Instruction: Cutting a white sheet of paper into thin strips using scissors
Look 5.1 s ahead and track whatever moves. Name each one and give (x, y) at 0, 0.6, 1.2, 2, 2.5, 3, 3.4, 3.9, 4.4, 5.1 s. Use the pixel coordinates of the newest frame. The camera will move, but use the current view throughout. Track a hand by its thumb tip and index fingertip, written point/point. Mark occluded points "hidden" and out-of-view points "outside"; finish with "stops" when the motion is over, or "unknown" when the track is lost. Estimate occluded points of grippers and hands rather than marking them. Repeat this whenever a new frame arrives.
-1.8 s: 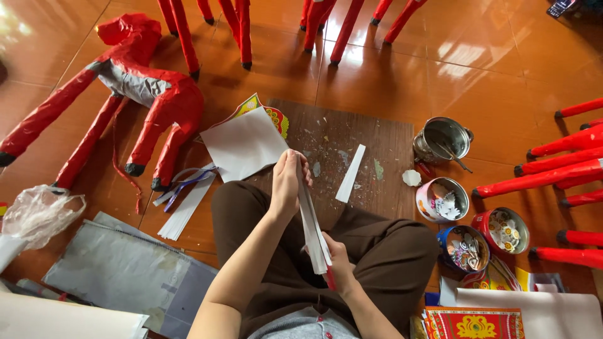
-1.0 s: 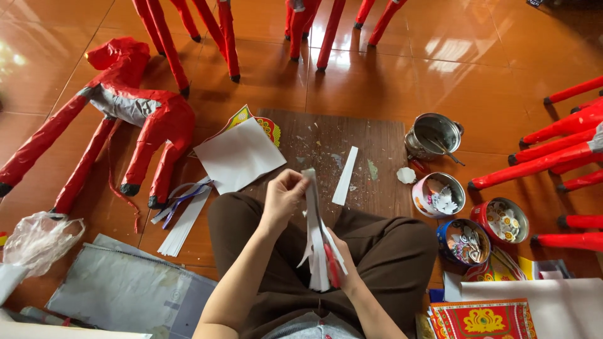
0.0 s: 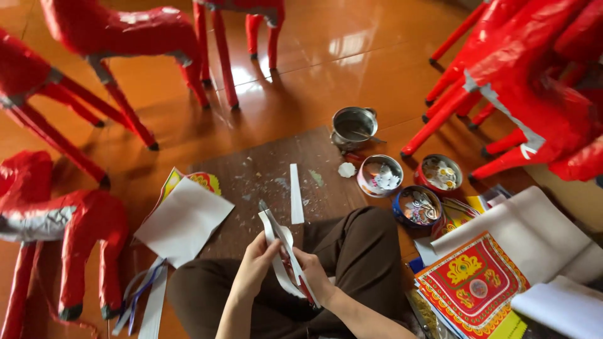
red-handled scissors: (295, 268) (293, 263) (287, 274) (281, 273) (279, 271) (284, 275) (287, 280) (287, 280) (288, 276) (293, 273)
white paper strip bundle: (282, 250) (250, 200) (232, 222) (231, 224) (233, 223) (240, 219) (245, 235) (255, 240) (259, 237) (276, 247)
left hand: (280, 241)/(280, 244) (245, 222)/(257, 234) (216, 207)/(229, 206) (212, 214)/(235, 215) (215, 213)/(242, 216) (220, 205)/(241, 212) (221, 202)/(232, 211) (226, 214)/(246, 223) (241, 218)/(241, 219) (261, 225)/(260, 227)
right hand: (287, 268)/(290, 269) (284, 272)/(282, 246) (278, 290)/(275, 274) (267, 283)/(273, 277) (267, 279)/(270, 274) (268, 280)/(273, 273) (273, 284)/(279, 279) (274, 280)/(268, 269) (272, 280)/(285, 283) (277, 275)/(280, 274)

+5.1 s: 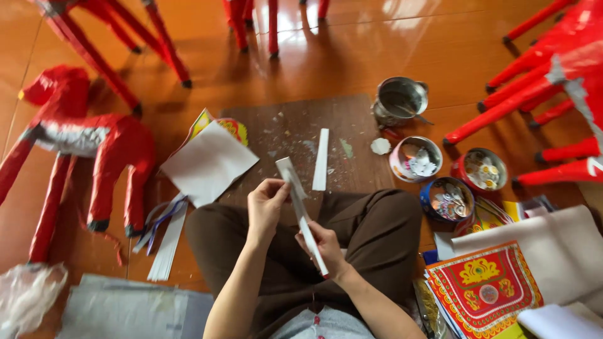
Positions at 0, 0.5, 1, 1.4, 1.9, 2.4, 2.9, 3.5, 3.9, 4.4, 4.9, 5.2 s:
red-handled scissors: (312, 237) (308, 236) (309, 238) (310, 234) (307, 229) (340, 213) (319, 217) (323, 216) stops
white paper strip bundle: (301, 209) (299, 218) (302, 213) (304, 222) (301, 216) (286, 216) (305, 238) (310, 238) (311, 241) (310, 244) (309, 245) (303, 235)
left hand: (290, 184)/(288, 186) (292, 184)/(291, 184) (291, 184)/(290, 186) (298, 192)/(297, 191) (292, 191)/(291, 193) (297, 203)/(296, 204) (313, 216)/(316, 213) (317, 218)/(324, 224) (312, 214)/(323, 237) (318, 219)/(324, 232) (321, 228)/(325, 229) (316, 233)/(315, 238)
right hand: (296, 235)/(299, 235) (291, 236)/(293, 230) (293, 234)/(298, 236) (294, 230)/(298, 228) (295, 229)/(297, 223) (330, 210)/(335, 199) (325, 218)/(318, 208) (323, 217)/(323, 207) (323, 218)/(321, 210) (325, 221)/(320, 210) (326, 222)/(320, 206) (318, 221)/(317, 204)

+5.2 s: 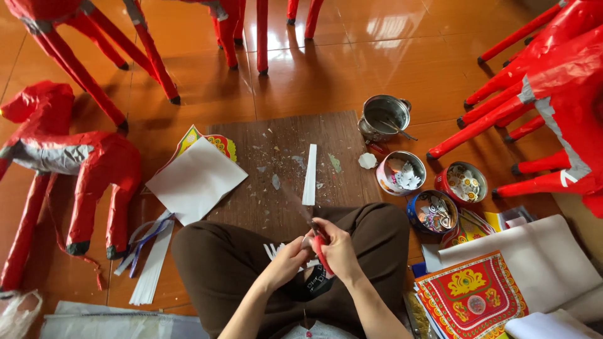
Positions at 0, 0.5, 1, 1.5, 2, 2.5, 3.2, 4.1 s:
red-handled scissors: (316, 234) (343, 216) (353, 210) (343, 211) (342, 211) (343, 212) (341, 210) (336, 210)
white paper strip bundle: (294, 253) (303, 247) (151, 231) (160, 262) stops
purple and white paper strips: (144, 240) (144, 240) (144, 240) (144, 240) (144, 248) (142, 245) (142, 246) (131, 232)
left hand: (307, 251)/(306, 256) (276, 273)/(273, 280) (144, 258)/(152, 252) (151, 288)/(162, 282) (142, 283)/(146, 276) (156, 263)/(149, 261) (156, 240)/(159, 230) (145, 243)/(143, 229)
right hand: (309, 239)/(308, 222) (331, 230)/(335, 215) (343, 217)/(346, 210) (333, 219)/(336, 211) (333, 219)/(335, 212) (335, 219)/(337, 211) (334, 219)/(336, 211) (330, 219)/(331, 211)

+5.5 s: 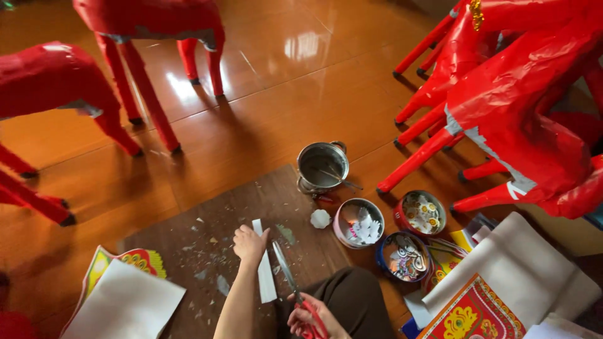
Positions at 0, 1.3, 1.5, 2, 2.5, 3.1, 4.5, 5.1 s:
red-handled scissors: (299, 299) outside outside outside outside outside outside outside
tapered white paper strip: (264, 264) outside outside outside outside outside outside outside
left hand: (269, 228)/(243, 230) outside outside outside outside outside outside outside
right hand: (294, 311)/(289, 301) outside outside outside outside outside outside outside

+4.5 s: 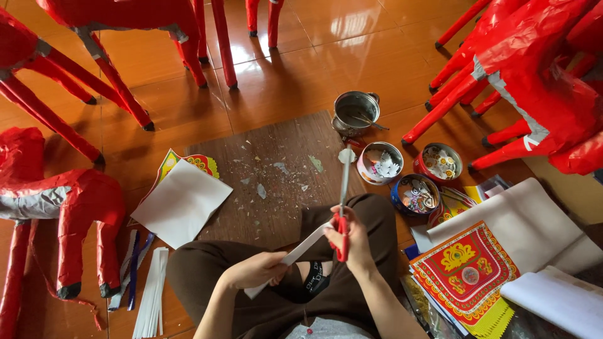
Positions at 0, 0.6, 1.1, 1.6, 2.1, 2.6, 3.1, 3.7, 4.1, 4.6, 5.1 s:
red-handled scissors: (341, 213) (300, 260) (292, 259) (291, 256) (292, 256) (292, 258) (295, 263) (296, 268) (297, 265) (299, 256) (303, 252)
tapered white paper strip: (294, 255) (244, 195) (248, 203) (259, 207) (256, 208) (254, 207) (257, 215) (260, 228) (269, 232) (280, 235) (288, 236)
left hand: (288, 267)/(285, 274) (244, 191)/(256, 191) (242, 190)/(254, 189) (250, 196)/(265, 195) (243, 195)/(262, 195) (243, 196)/(259, 198) (244, 197)/(257, 200) (230, 190)/(245, 195) (246, 197)/(262, 202) (266, 199)/(266, 202) (278, 204)/(278, 208)
right hand: (326, 229)/(330, 214) (296, 277)/(288, 262) (285, 277)/(283, 260) (281, 270)/(281, 257) (281, 269)/(285, 260) (280, 268)/(285, 260) (281, 269)/(298, 268) (281, 278)/(296, 276) (281, 270)/(298, 273) (287, 265)/(296, 263) (288, 255)/(291, 255)

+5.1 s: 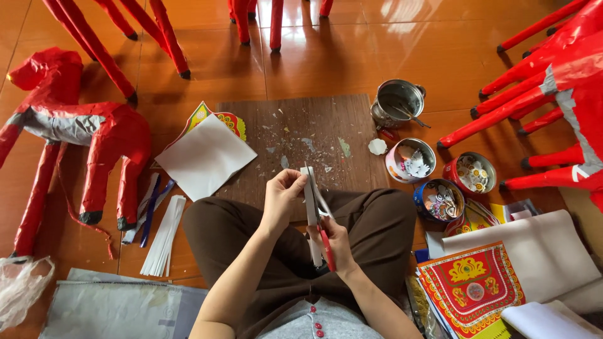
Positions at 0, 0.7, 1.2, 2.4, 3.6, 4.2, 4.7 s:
red-handled scissors: (320, 228) (339, 210) (312, 231) (312, 233) (317, 232) stops
tapered white paper strip: (311, 209) (318, 194) (281, 157) (291, 182) (300, 191) (297, 191) (311, 210)
left hand: (308, 176)/(306, 180) (311, 206)/(311, 220) (272, 139)/(287, 149) (275, 153)/(292, 164) (292, 163)/(287, 165) (289, 163)/(285, 166) (303, 179)/(301, 181)
right hand: (305, 227)/(308, 228) (328, 210)/(325, 212) (309, 252)/(305, 223) (297, 236)/(305, 233) (302, 231)/(302, 227) stops

